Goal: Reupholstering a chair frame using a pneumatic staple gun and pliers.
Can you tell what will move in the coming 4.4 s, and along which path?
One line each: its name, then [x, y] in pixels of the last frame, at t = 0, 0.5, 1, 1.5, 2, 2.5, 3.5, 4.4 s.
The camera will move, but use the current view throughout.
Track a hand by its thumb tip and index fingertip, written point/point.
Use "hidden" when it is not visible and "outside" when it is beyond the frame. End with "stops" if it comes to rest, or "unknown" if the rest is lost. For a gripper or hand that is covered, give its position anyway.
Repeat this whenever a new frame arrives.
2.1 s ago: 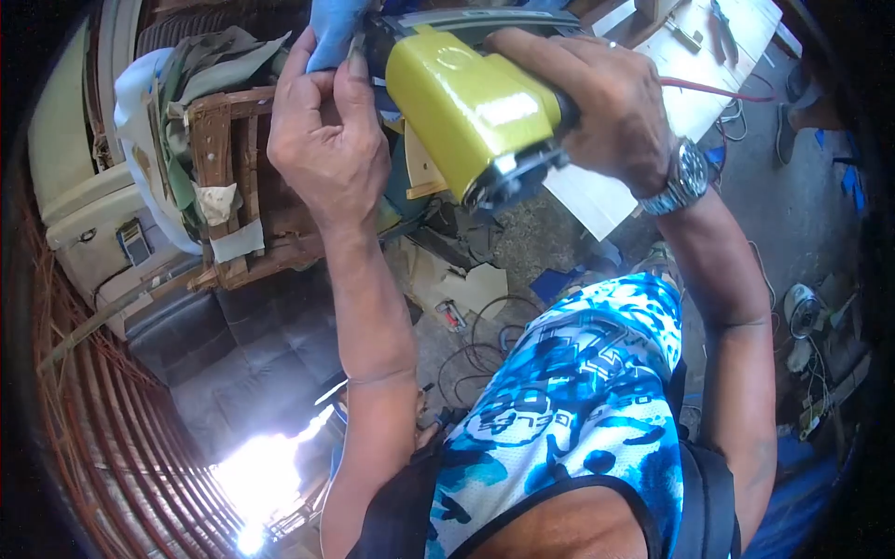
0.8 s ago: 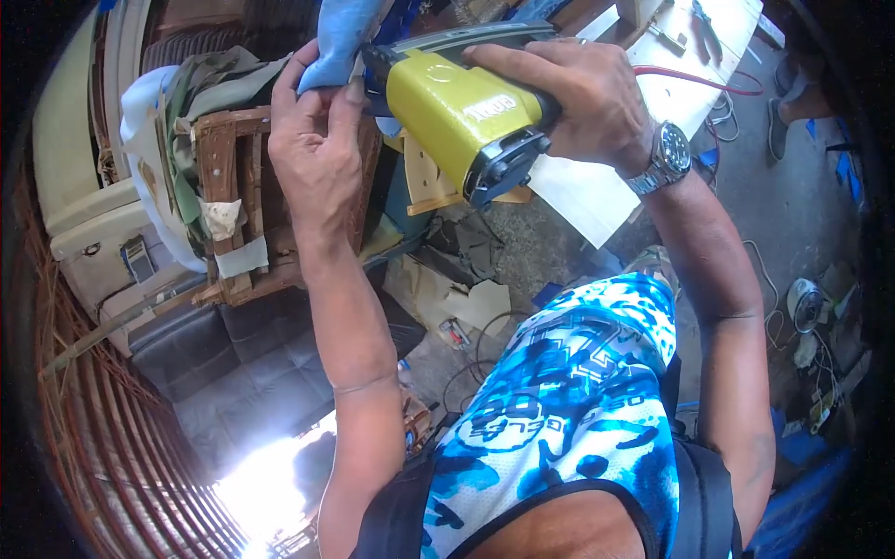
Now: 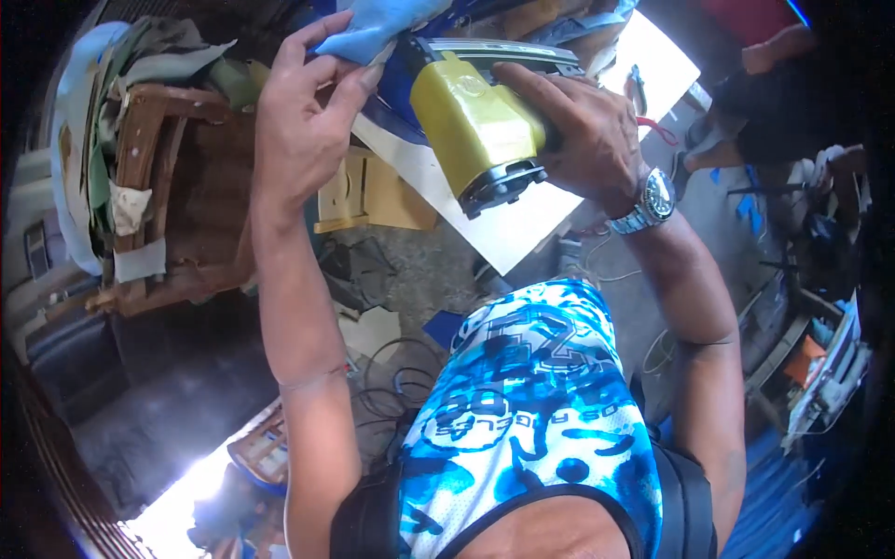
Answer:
yellow pneumatic staple gun: [473, 123] [469, 118] [518, 105] [500, 134] [485, 125] [509, 157] [589, 215] [575, 239]
blue upholstery fabric: [385, 24] [408, 19] [432, 36] [413, 66] [423, 44] [400, 4] [283, 39] [293, 8]
left hand: [367, 64]/[371, 58] [362, 94]/[351, 53] [395, 84]/[393, 69] [399, 95]/[400, 74] [411, 80]/[404, 68] [326, 101]/[314, 97] [287, 97]/[293, 97] [246, 107]/[246, 100]
right hand: [523, 138]/[496, 75] [500, 146]/[477, 85] [533, 140]/[524, 85] [507, 170]/[513, 105] [496, 159]/[510, 94] [514, 195]/[523, 159] [582, 242]/[590, 223] [565, 262]/[579, 237]

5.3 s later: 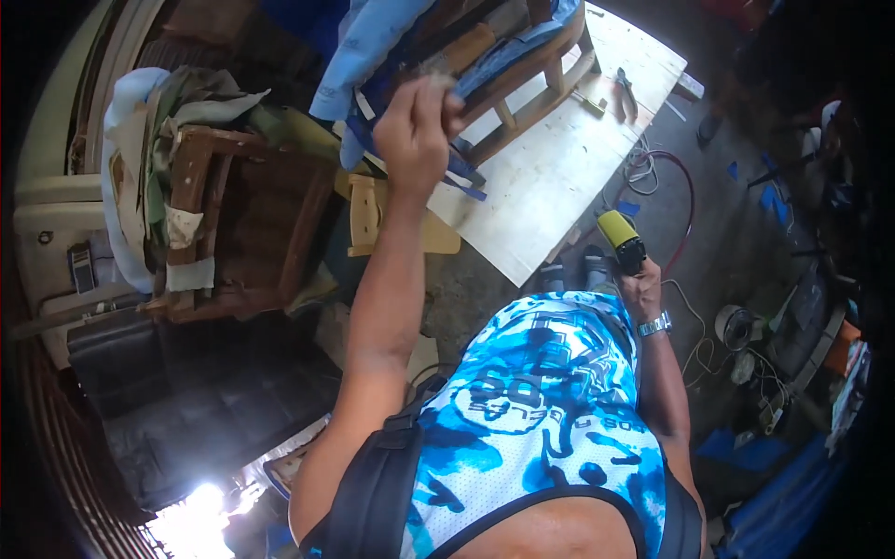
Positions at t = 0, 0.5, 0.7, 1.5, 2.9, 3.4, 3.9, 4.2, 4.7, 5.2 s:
yellow pneumatic staple gun: [621, 239] [542, 178] [516, 167] [494, 132] [559, 193] [508, 178] [471, 161] [462, 158] [463, 157] [679, 346]
blue upholstery fabric: [361, 49] [374, 57] [381, 62] [406, 67] [373, 45] [380, 51] [381, 59] [385, 53] [403, 25] outside
left hand: [440, 87]/[447, 81] [330, 87]/[320, 86] [375, 89]/[351, 79] [374, 80]/[385, 79] [383, 94]/[361, 64] [407, 92]/[364, 61] [409, 97]/[375, 68] [388, 65]/[376, 74] [379, 54]/[367, 63] [352, 94]/[329, 53]
right hand: [611, 266]/[617, 249] [540, 221]/[543, 172] [522, 211]/[523, 152] [480, 186]/[487, 138] [542, 231]/[548, 202] [516, 211]/[521, 161] [484, 195]/[487, 134] [477, 184]/[480, 133] [491, 175]/[483, 135] [669, 338]/[675, 337]

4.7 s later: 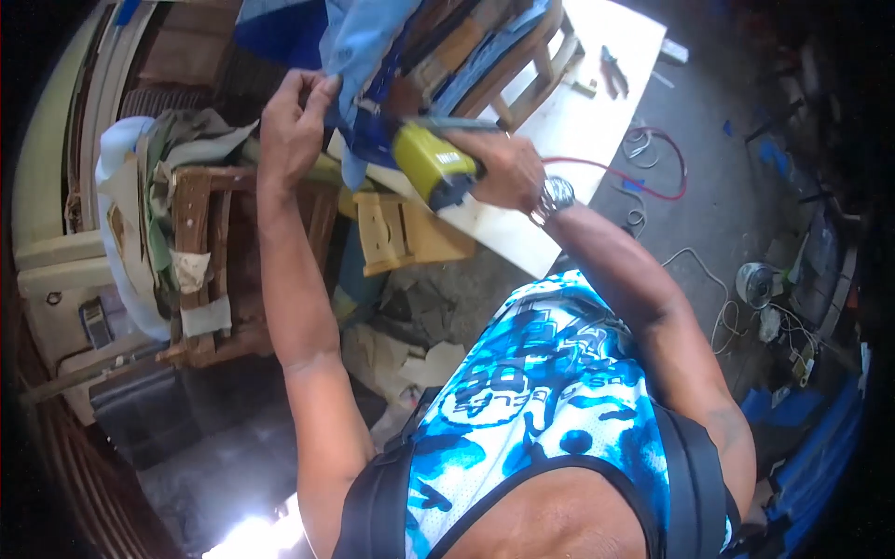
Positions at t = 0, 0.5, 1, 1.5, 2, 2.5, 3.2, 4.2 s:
yellow pneumatic staple gun: [434, 161] [692, 319] [721, 319] [743, 318] [745, 245] [769, 139] [748, 47] outside
blue upholstery fabric: [364, 45] outside outside outside outside outside outside outside
left hand: [332, 79]/[326, 89] [310, 120]/[284, 88] unknown
right hand: [464, 174]/[449, 136] [680, 312]/[686, 310] [688, 305]/[693, 311] [747, 290]/[748, 297] [734, 262]/[740, 266] [767, 149]/[773, 158] [752, 60]/[755, 67] outside

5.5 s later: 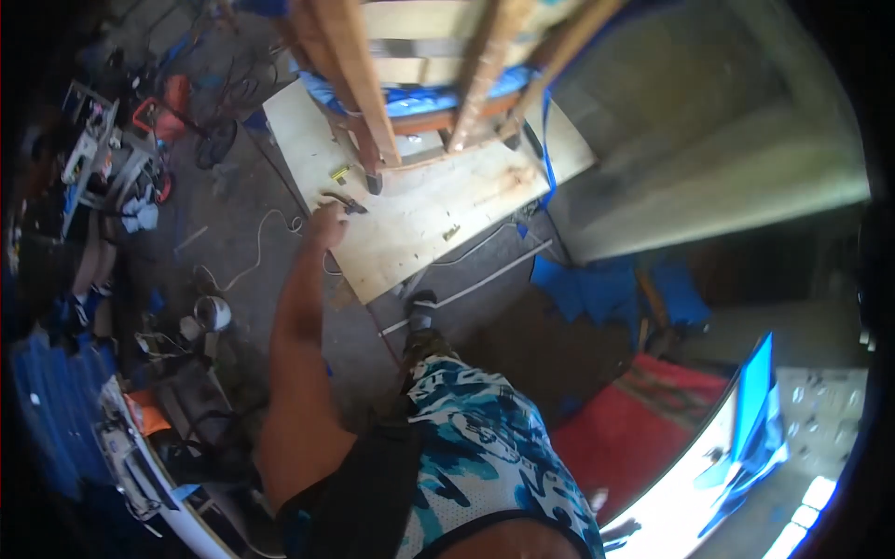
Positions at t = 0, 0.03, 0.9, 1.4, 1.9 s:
red-handled pliers: [345, 203] [345, 203] [358, 190] [362, 193] [380, 210]
yellow-handled screwdriver: [340, 173] [340, 173] [340, 173] [340, 173] [355, 195]
left hand: [344, 223]/[340, 215] [347, 225]/[344, 214] [359, 195]/[349, 185] [350, 192]/[347, 189] [382, 219]/[363, 218]
right hand: [624, 490]/[634, 496] [625, 478]/[636, 483] [577, 439]/[576, 434] [547, 410]/[547, 405] [535, 418]/[534, 412]

